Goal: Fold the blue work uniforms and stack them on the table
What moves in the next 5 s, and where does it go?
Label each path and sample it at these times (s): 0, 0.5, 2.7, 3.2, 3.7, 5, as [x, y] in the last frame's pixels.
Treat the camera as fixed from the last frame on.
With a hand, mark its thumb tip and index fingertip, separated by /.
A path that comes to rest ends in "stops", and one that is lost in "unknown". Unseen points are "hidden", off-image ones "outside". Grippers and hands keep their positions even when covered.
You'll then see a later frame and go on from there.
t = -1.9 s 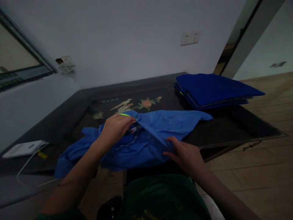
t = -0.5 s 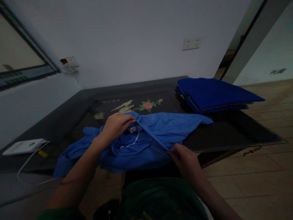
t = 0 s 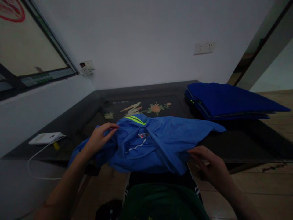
blue short-sleeved work shirt with yellow stripe: [146, 145] [148, 146] hidden [167, 86] [159, 124] [151, 132]
left hand: [118, 131]/[120, 128] [121, 140]/[126, 137] outside/[100, 15] outside [115, 63]/[113, 64] [148, 108]/[149, 105]
right hand: [192, 155]/[187, 153] [175, 145]/[168, 136] outside unknown

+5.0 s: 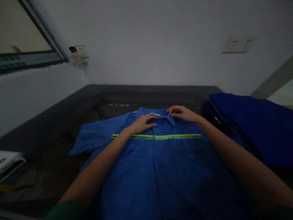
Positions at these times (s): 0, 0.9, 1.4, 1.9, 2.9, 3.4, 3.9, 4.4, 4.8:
left hand: [155, 124]/[158, 120] [145, 117]/[150, 117] [144, 119]/[146, 114] [151, 121]/[154, 117] [139, 115]/[137, 110] [144, 119]/[142, 111] [145, 119]/[144, 112] [145, 119]/[145, 112] [136, 115]/[137, 111]
right hand: [171, 115]/[169, 115] [173, 108]/[168, 109] [171, 107]/[168, 106] [169, 106]/[167, 104] [177, 114]/[178, 114] [162, 113]/[163, 108] [172, 106]/[171, 101] [164, 118]/[166, 111] [160, 114]/[158, 110]

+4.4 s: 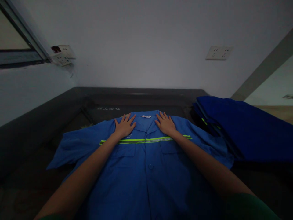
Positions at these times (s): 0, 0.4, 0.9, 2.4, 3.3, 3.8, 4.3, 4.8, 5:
blue short-sleeved work shirt with yellow stripe: [147, 166] [147, 166] [147, 165] [135, 154] [135, 158] [135, 158] [136, 160] [134, 170] [135, 170]
left hand: [136, 122]/[136, 115] [126, 119]/[127, 114] [127, 118]/[124, 111] [70, 120]/[70, 119] [125, 118]/[126, 113] [133, 112]/[133, 107] [159, 118]/[158, 111] [154, 112]/[157, 107] [141, 140]/[141, 131]
right hand: [156, 120]/[157, 114] [151, 117]/[149, 113] [129, 115]/[130, 111] [131, 106]/[129, 105] [133, 129]/[131, 123] [195, 128]/[195, 122] [215, 126]/[210, 122] [221, 137]/[215, 134] [210, 146]/[210, 140]

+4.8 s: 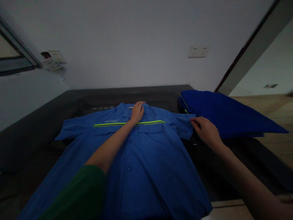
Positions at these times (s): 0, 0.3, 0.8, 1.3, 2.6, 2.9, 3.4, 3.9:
blue short-sleeved work shirt with yellow stripe: [126, 153] [128, 155] [127, 158] [126, 163] [133, 154] [130, 159] [127, 160] [124, 161]
left hand: [143, 107]/[145, 103] [131, 130]/[131, 123] [126, 204]/[124, 174] outside/[121, 190] unknown
right hand: [194, 121]/[191, 120] [188, 130]/[189, 126] [183, 126]/[185, 118] [183, 124]/[184, 117] [129, 118]/[133, 115] [130, 116]/[134, 116] [129, 112]/[131, 110] [129, 115]/[132, 112]

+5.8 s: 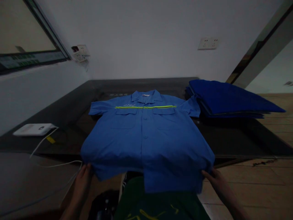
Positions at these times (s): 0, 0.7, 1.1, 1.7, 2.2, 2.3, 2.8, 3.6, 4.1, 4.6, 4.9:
blue short-sleeved work shirt with yellow stripe: [144, 130] [144, 131] [143, 131] [142, 130] [143, 130] [143, 130] [143, 130] [143, 130] [145, 126] [147, 123] [148, 120]
left hand: [91, 162]/[92, 163] [128, 170]/[127, 169] [145, 176]/[144, 180] [143, 165]/[142, 166] [141, 169]/[139, 174] [142, 173]/[141, 177] [92, 163]/[86, 162] [128, 95]/[130, 92] [134, 94]/[134, 94] [134, 90]/[135, 88] [128, 97]/[131, 94]
right hand: [199, 169]/[197, 169] [192, 165]/[190, 163] [192, 165]/[198, 172] [190, 168]/[188, 165] [207, 170]/[205, 176] [220, 161]/[219, 171] [146, 115]/[143, 110] [167, 95]/[167, 96] [166, 94]/[166, 95] [165, 92]/[166, 92] [165, 89]/[165, 88]

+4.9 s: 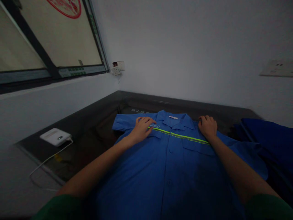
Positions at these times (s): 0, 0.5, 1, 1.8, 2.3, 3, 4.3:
blue short-sleeved work shirt with yellow stripe: [168, 160] [168, 160] [170, 169] [176, 174] [176, 179] [175, 170] [172, 167]
left hand: [151, 126]/[155, 123] [71, 212]/[69, 206] outside outside outside outside [162, 115]/[162, 116]
right hand: [200, 120]/[199, 118] [131, 128]/[130, 122] [124, 123]/[124, 121] [170, 124]/[170, 122] unknown

